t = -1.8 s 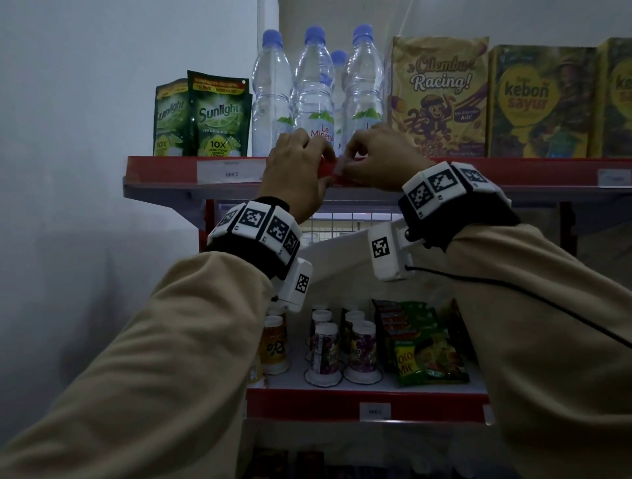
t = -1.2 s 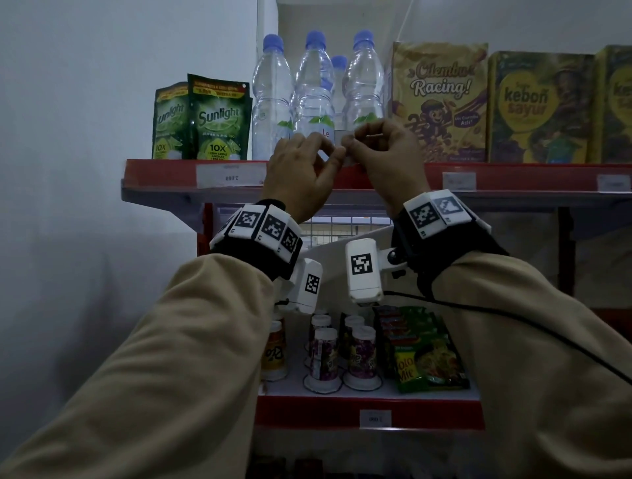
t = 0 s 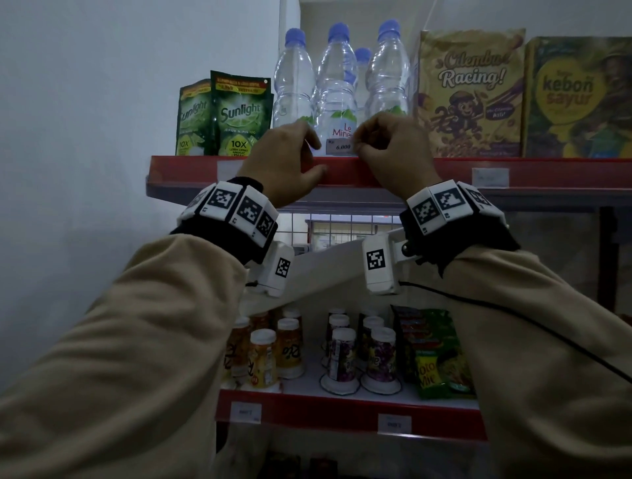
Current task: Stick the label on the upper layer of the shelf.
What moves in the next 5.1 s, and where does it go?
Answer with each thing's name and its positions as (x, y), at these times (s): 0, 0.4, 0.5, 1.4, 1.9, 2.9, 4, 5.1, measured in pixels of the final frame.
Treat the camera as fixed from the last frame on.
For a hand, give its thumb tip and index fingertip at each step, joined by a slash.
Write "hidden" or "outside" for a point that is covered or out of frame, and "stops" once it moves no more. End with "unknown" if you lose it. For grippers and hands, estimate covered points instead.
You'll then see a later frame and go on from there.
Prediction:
small white 6.000 price label: (342, 147) (338, 165) (338, 166) (336, 177) (330, 176) (341, 175) stops
long white price label: (229, 170) (229, 170) (229, 170) (229, 170) (229, 170) (229, 170) (116, 173) (169, 117)
left hand: (328, 165)/(318, 145) (326, 153)/(319, 155) (325, 152)/(319, 155) (325, 151)/(317, 157) (314, 156)/(305, 152) (215, 173)/(211, 152) (210, 174)/(206, 158) (198, 141)/(210, 150)
right hand: (354, 143)/(351, 140) (349, 156)/(346, 153) (348, 157)/(347, 156) (349, 157)/(346, 157) (333, 168)/(336, 154) (250, 172)/(270, 157) (199, 173)/(221, 160) (227, 135)/(237, 133)

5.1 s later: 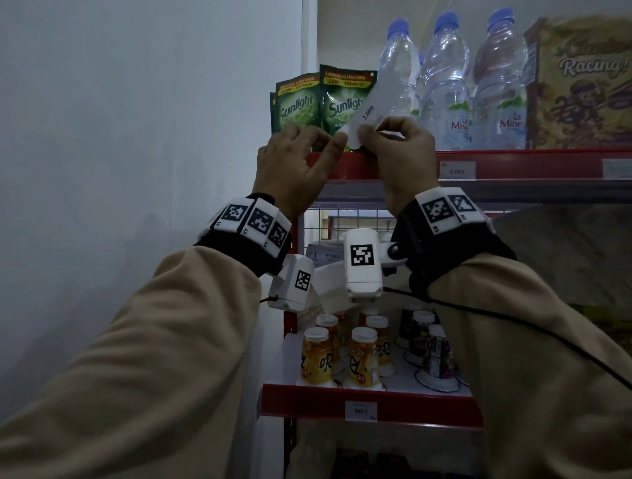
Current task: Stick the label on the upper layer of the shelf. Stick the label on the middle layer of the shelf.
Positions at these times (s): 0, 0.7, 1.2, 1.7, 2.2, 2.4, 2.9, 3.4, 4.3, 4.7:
long white price label: (371, 112) (356, 140) (335, 150) (338, 158) (341, 167) (341, 168) (341, 169) (343, 170) hidden hidden
left hand: (337, 137)/(329, 146) (317, 155)/(314, 142) (315, 150)/(315, 130) (317, 148)/(314, 146) (316, 149)/(317, 149) (318, 149)/(315, 148) (317, 154)/(314, 145) (332, 207)/(323, 176) (353, 424)/(354, 381) (354, 422)/(355, 382)
right hand: (359, 130)/(369, 128) (367, 124)/(364, 121) (346, 137)/(342, 133) (351, 155)/(354, 145) (355, 159)/(358, 150) (355, 160)/(361, 151) (360, 164)/(367, 149) (387, 191)/(388, 183) (407, 436)/(397, 402) (387, 425)/(396, 395)

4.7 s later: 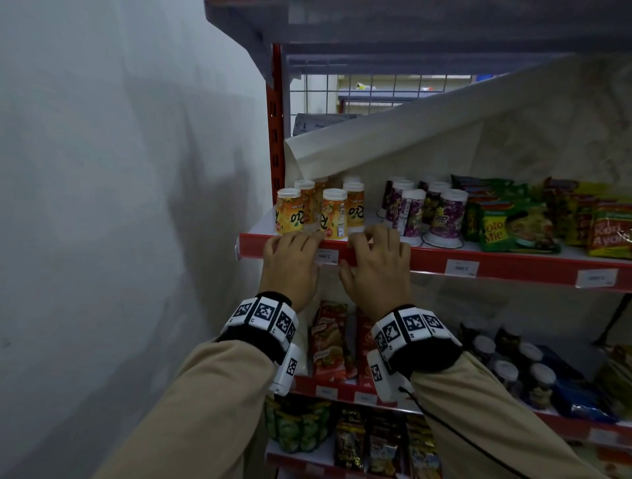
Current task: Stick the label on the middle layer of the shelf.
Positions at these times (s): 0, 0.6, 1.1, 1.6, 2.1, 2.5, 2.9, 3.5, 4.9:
small white price label: (327, 257) (327, 257) (325, 233) (319, 234) (312, 245) (313, 255) (312, 256) (305, 255) (305, 255)
small white price label: (461, 268) (461, 268) (461, 268) (461, 268) (461, 268) (461, 268) (461, 268) hidden (480, 243)
left hand: (317, 264)/(320, 234) (306, 255)/(308, 245) (313, 241)/(309, 235) (304, 246)/(301, 236) (296, 244)/(294, 239) (294, 247)/(291, 245) (294, 246)/(293, 241) (371, 266)/(364, 244) (457, 253)/(439, 239)
right hand: (344, 266)/(356, 245) (329, 258)/(324, 244) (327, 233)/(327, 221) (327, 230)/(323, 225) (309, 245)/(311, 238) (317, 253)/(318, 245) (320, 254)/(320, 244) (396, 267)/(399, 250) (482, 246)/(488, 232)

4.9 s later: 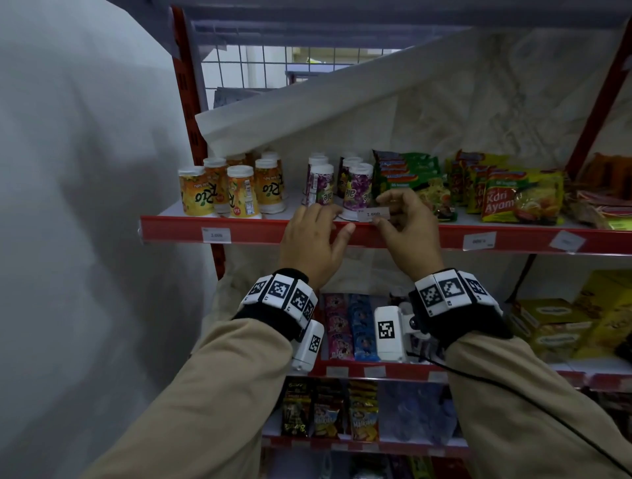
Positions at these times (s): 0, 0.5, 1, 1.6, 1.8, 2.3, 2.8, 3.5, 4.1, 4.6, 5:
small white price label: (373, 214) (357, 222) (352, 228) (351, 238) stops
small white 3.000 price label: (479, 241) (479, 241) (479, 241) (479, 241) (479, 241) (479, 241) (479, 241) (479, 241) (471, 233) (463, 227) (457, 221)
left hand: (350, 225)/(338, 212) (340, 225)/(336, 220) (339, 221)/(332, 225) (336, 229)/(331, 229) (334, 230)/(329, 231) (333, 229)/(330, 227) (368, 243)/(366, 222) (435, 243)/(436, 229) (438, 248)/(440, 233) (442, 236)/(438, 235) (445, 223)/(436, 221)
right hand: (375, 217)/(379, 203) (375, 217)/(366, 213) (365, 224)/(359, 221) (362, 236)/(357, 228) (361, 237)/(355, 231) (362, 237)/(363, 231) (406, 248)/(413, 230) (463, 248)/(473, 232) (477, 244)/(474, 235) (481, 229)/(473, 228) (468, 222)/(472, 215)

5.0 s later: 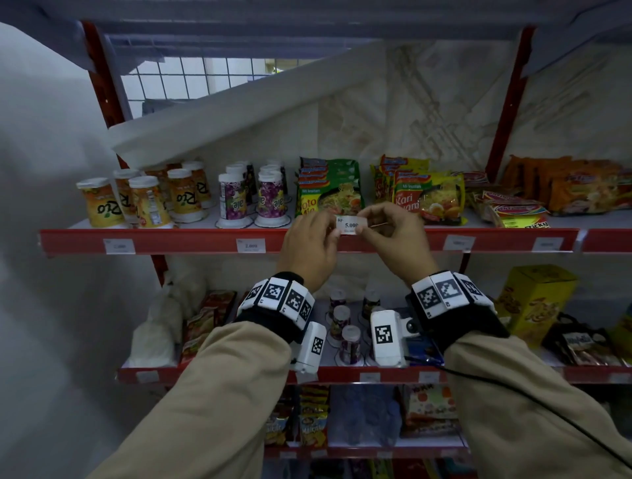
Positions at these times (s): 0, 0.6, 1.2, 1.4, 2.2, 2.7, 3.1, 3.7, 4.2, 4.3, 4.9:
small white 3.000 price label: (351, 225) (339, 233) (339, 245) stops
small white price label: (459, 243) (459, 243) (459, 243) (459, 243) (459, 243) (459, 243) (459, 243) (470, 224) (453, 234) (459, 228) (453, 232)
left hand: (337, 228)/(332, 226) (312, 240)/(321, 228) (327, 237)/(317, 238) (321, 239)/(315, 239) (333, 248)/(321, 236) (428, 265)/(427, 234) (436, 266)/(430, 236) (446, 240)/(429, 230) (440, 233)/(429, 235) (446, 234)/(432, 231) (440, 232)/(430, 236)
right hand: (358, 225)/(360, 219) (351, 226)/(347, 225) (350, 240)/(346, 237) (351, 242)/(348, 236) (402, 250)/(390, 235) (457, 245)/(453, 229) (464, 248)/(465, 236) (474, 224)/(479, 216) (465, 229)/(460, 227) (471, 224)/(468, 222) (455, 226)/(456, 225)

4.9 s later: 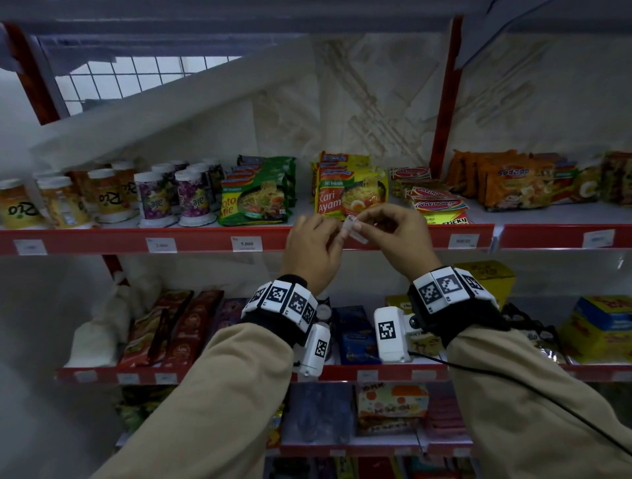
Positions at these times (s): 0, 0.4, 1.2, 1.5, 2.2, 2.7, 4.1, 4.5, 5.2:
small white price label: (355, 229) (360, 215) (357, 242) (355, 244) (355, 243) hidden (361, 242) stops
small white price label: (463, 241) (463, 241) (463, 241) (463, 241) (463, 241) hidden (454, 218) (452, 225) (451, 235)
left hand: (343, 230)/(338, 234) (337, 227)/(336, 227) (343, 234)/(337, 235) (343, 236)/(336, 238) (337, 234)/(332, 234) (392, 240)/(383, 225) (455, 223)/(440, 222) (447, 226)/(436, 228) (445, 234)/(435, 231)
right hand: (356, 223)/(358, 222) (369, 214)/(368, 213) (372, 240)/(366, 235) (368, 243)/(367, 239) (374, 244)/(377, 231) (437, 245)/(446, 232) (466, 216)/(467, 204) (470, 217)/(466, 214) (468, 234)/(464, 230)

